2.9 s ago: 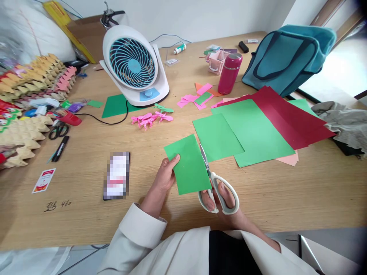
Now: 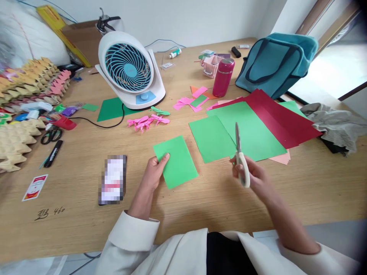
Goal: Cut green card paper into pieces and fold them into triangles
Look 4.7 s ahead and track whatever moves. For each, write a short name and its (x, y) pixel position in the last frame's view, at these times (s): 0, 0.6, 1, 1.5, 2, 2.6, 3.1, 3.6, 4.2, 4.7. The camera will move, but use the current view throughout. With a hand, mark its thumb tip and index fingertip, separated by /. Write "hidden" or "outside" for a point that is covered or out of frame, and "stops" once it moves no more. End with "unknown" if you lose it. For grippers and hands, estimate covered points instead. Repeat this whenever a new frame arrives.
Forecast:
white-handled scissors: (240, 157) (260, 139) (263, 140) stops
small green card piece: (177, 162) (164, 149) (162, 147) (157, 148) stops
medium green card sheet: (212, 138) (212, 138) (212, 138) (216, 135) (220, 145) (219, 146) (218, 146) (218, 145) (206, 153) (211, 158)
left hand: (171, 155)/(172, 157) (158, 145)/(151, 136) (183, 161)/(184, 149) (212, 166)/(211, 151) (213, 168)/(212, 155) (212, 168)/(211, 158) (209, 166)/(211, 160) (209, 167)/(211, 161) (190, 155)/(188, 143) (194, 170)/(195, 171)
right hand: (237, 165)/(231, 165) (264, 146)/(267, 140) (234, 155)/(232, 142) (229, 153)/(235, 139) (231, 141)/(234, 131) (225, 133)/(230, 126) (223, 133)/(228, 126) (224, 128)/(229, 121) (233, 167)/(222, 170) (235, 176)/(222, 166)

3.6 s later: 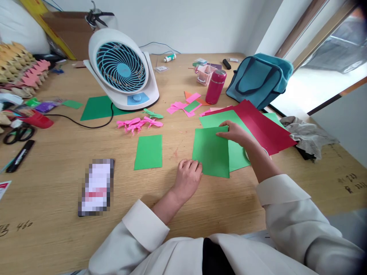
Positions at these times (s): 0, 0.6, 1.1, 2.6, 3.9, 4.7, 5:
medium green card sheet: (211, 151) (203, 160) (204, 164) (200, 160) (201, 170) (201, 174) (199, 175)
left hand: (201, 172)/(203, 166) (185, 160)/(183, 148) (187, 175)/(189, 176) (190, 176)/(189, 170) (188, 170)/(183, 175) (184, 168)/(178, 176) (182, 168)/(178, 170)
right hand: (216, 134)/(220, 128) (226, 173)/(216, 176) (226, 181)/(214, 171) (215, 167)/(211, 162) (215, 165)/(221, 158) (214, 165)/(218, 170) (213, 167)/(216, 171)

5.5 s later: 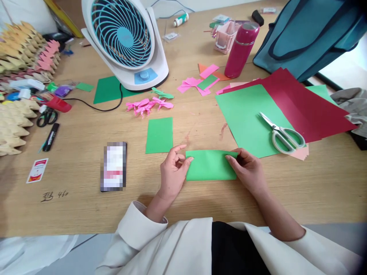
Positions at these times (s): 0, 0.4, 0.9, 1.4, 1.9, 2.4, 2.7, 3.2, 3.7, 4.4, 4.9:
medium green card sheet: (211, 165) (209, 172) (208, 174) (212, 173) (212, 172) (212, 171) (213, 171) (210, 172) (211, 173) (210, 171) (213, 176)
left hand: (192, 158)/(186, 146) (188, 167)/(187, 159) (188, 167)/(192, 156) (202, 178)/(206, 169) (212, 193)/(210, 169) (211, 191)/(212, 168) (210, 192)/(212, 169) (216, 197)/(212, 169) (213, 191)/(212, 168) (213, 181)/(212, 168) (207, 170)/(209, 170)
right hand: (227, 157)/(229, 159) (222, 161)/(225, 164) (220, 162)/(220, 156) (222, 163)/(221, 151) (226, 184)/(223, 170) (223, 185)/(221, 168) (221, 184)/(219, 164) (221, 184)/(219, 165) (221, 183)/(219, 166) (224, 180)/(219, 168) (216, 159)/(211, 162)

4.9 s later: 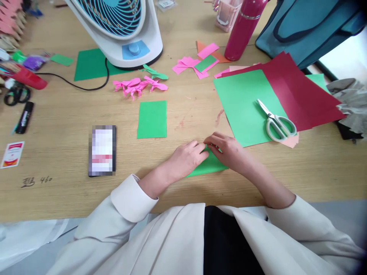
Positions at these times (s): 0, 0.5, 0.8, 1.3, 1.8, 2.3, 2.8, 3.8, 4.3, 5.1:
left hand: (201, 156)/(202, 156) (209, 171)/(211, 158) (208, 185)/(212, 158) (207, 194)/(212, 164) (206, 199)/(211, 166) (207, 165)/(215, 161) (212, 181)/(224, 166) (217, 204)/(222, 169) (191, 204)/(190, 175) (196, 182)/(194, 170)
right hand: (210, 145)/(205, 148) (210, 144)/(200, 146) (210, 144)/(200, 145) (211, 143)/(198, 143) (211, 144)/(199, 143) (212, 144)/(199, 143) (208, 143)/(199, 143) (210, 144)/(199, 143) (211, 145)/(199, 144) (221, 176)/(212, 167)

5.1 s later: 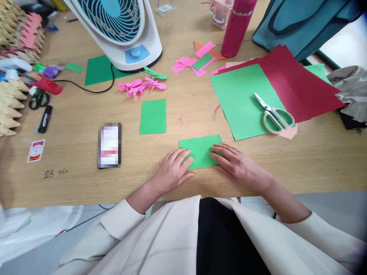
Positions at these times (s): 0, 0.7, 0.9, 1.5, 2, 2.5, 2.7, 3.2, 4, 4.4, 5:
medium green card sheet: (201, 152) (207, 126) (203, 133) (201, 137) (202, 143) (198, 145) (198, 147) (200, 144) (203, 136) (200, 126) (190, 122)
left hand: (193, 173)/(192, 162) (173, 114)/(188, 120) (198, 133)/(199, 134) (198, 134)/(198, 139) (199, 140)/(199, 145) (192, 135)/(179, 147) (192, 136)/(178, 149) (195, 134)/(183, 147) (198, 130)/(191, 140) (191, 131)/(189, 140) (185, 128)/(183, 137)
right hand: (217, 167)/(208, 159) (227, 124)/(221, 133) (220, 130)/(215, 136) (211, 128)/(209, 134) (216, 125)/(216, 135) (217, 131)/(218, 140) (215, 134)/(212, 137) (211, 135)/(207, 136) (210, 131)/(209, 131) (207, 133)/(208, 138) (205, 134)/(210, 147)

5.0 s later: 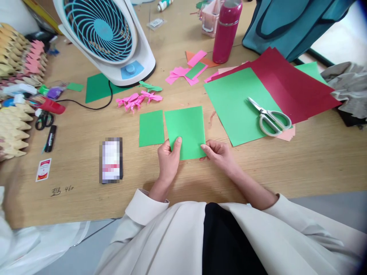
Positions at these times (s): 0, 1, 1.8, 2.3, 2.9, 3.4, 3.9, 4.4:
white-handled scissors: (269, 116) (269, 116) (269, 116) (264, 115) (241, 140) (213, 178) (213, 175) (213, 173)
medium green card sheet: (186, 133) (181, 162) (181, 134) (178, 134) (174, 133) (171, 132) stops
left hand: (181, 139)/(181, 148) (166, 141)/(166, 144) (184, 139)/(183, 138) (176, 136)/(174, 131) (174, 140)/(174, 133) (172, 139)/(170, 131) (173, 140)/(171, 129) (175, 140)/(172, 128)
right hand: (201, 145)/(208, 156) (203, 158)/(203, 164) (204, 152)/(204, 157) (270, 123)/(272, 117) (239, 152)/(229, 146) (220, 179)/(205, 194) (217, 173)/(206, 190) (217, 173)/(209, 190)

